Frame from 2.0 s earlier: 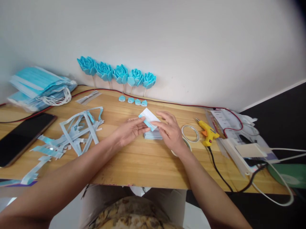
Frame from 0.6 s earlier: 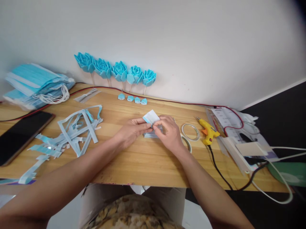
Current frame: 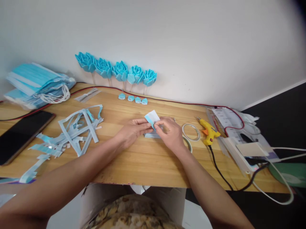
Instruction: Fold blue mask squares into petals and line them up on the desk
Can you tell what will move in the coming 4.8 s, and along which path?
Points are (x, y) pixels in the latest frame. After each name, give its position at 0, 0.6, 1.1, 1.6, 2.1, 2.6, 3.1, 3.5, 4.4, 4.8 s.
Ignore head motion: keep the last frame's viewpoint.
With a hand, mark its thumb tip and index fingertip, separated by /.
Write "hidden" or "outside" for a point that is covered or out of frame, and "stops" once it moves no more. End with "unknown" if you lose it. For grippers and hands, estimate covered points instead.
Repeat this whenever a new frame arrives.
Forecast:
left hand: (153, 125)/(155, 122) (152, 123)/(151, 126) (151, 119)/(149, 124) (154, 124)/(154, 127) (152, 123)/(150, 130) (151, 118)/(150, 123) (151, 120)/(151, 123) (152, 122)/(152, 124) (153, 124)/(148, 129) (153, 121)/(151, 126)
right hand: (157, 125)/(155, 127) (156, 125)/(158, 115) (152, 129)/(152, 115) (152, 128)/(155, 112) (157, 124)/(158, 112) (156, 128)/(147, 125) (154, 126)/(150, 126) (155, 125)/(155, 124) (155, 126)/(153, 118) (155, 126)/(155, 125)

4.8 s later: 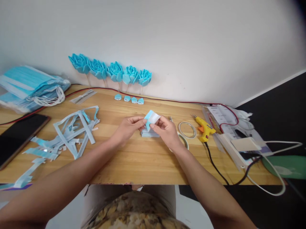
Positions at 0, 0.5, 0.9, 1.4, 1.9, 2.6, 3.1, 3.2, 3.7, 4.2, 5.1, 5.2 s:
blue mask square: (152, 119) (151, 127) (149, 129) (148, 128) (149, 126) (150, 124) (151, 122) (150, 122) (148, 120) (151, 122) stops
right hand: (151, 125)/(151, 124) (152, 124)/(152, 123) (154, 126)/(150, 125) (153, 127)/(148, 125) (155, 121)/(151, 125) (150, 125)/(152, 129) (153, 123)/(155, 129) (152, 124)/(154, 129) (155, 122)/(154, 122) (153, 124)/(152, 115) stops

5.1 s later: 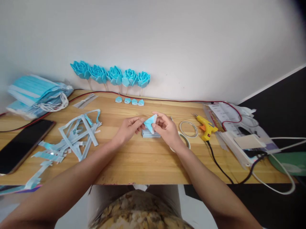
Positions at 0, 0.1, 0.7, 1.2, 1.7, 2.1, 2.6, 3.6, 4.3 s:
blue mask square: (151, 123) (151, 123) (151, 123) (151, 123) (152, 123) (152, 123) (151, 123) (150, 125) (146, 119)
left hand: (147, 120)/(145, 129) (148, 121)/(146, 129) (149, 123)/(146, 130) (148, 126)/(146, 126) (147, 123)/(145, 127) (147, 122)/(146, 128) (148, 126)/(146, 127) (150, 125)/(146, 132) (146, 120)/(142, 127)
right hand: (152, 125)/(152, 114) (152, 125)/(152, 114) (152, 124)/(150, 116) (152, 124)/(151, 117) (152, 123)/(151, 117) (152, 123)/(151, 117) (152, 124)/(151, 117) (153, 122)/(149, 116) (153, 126)/(147, 121)

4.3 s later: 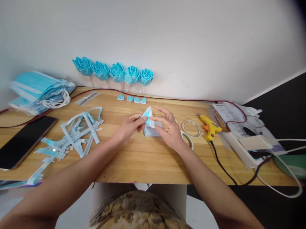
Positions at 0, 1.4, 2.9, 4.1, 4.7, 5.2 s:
blue mask square: (148, 117) (152, 120) (151, 125) (151, 124) (151, 124) (148, 120)
left hand: (149, 118)/(144, 126) (152, 122)/(146, 131) (154, 126)/(148, 132) (153, 125)/(146, 130) (153, 124)/(147, 129) (151, 121)/(145, 126)
right hand: (155, 125)/(150, 119) (154, 124)/(152, 120) (157, 124)/(149, 122) (154, 123)/(155, 127) (155, 123)/(155, 127) (187, 112)/(183, 108)

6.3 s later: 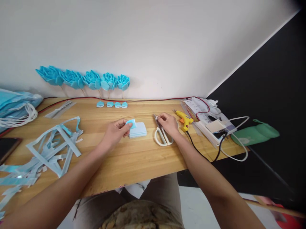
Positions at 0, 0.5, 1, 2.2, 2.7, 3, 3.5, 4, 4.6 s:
left hand: (134, 123)/(129, 130) (135, 125)/(130, 133) (135, 126)/(131, 132) (135, 126)/(132, 131) (133, 125)/(133, 130) (132, 124)/(133, 129) (133, 124)/(131, 132) (138, 127)/(135, 131) (135, 124)/(131, 129)
right hand: (158, 117)/(158, 120) (158, 115)/(157, 117) (139, 125)/(134, 124) (138, 127)/(133, 126) (139, 126)/(134, 126) (139, 126)/(134, 126) (140, 124)/(134, 120) (137, 126)/(135, 116) (143, 120)/(139, 113)

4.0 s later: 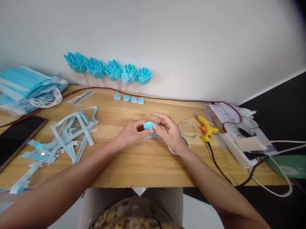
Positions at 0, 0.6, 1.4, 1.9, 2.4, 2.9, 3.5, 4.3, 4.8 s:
left hand: (154, 129)/(150, 132) (151, 125)/(146, 129) (150, 123)/(146, 129) (149, 123)/(146, 129) (149, 123)/(146, 130) (149, 126)/(147, 133) (150, 129)/(148, 136) (149, 128)/(147, 135) (150, 127)/(148, 133)
right hand: (153, 127)/(152, 115) (160, 121)/(157, 113) (173, 118)/(172, 119) (172, 119)/(170, 120) (171, 118)/(170, 120) (166, 121)/(162, 121) (159, 128)/(154, 128) (158, 129)/(152, 128) (156, 130)/(150, 129)

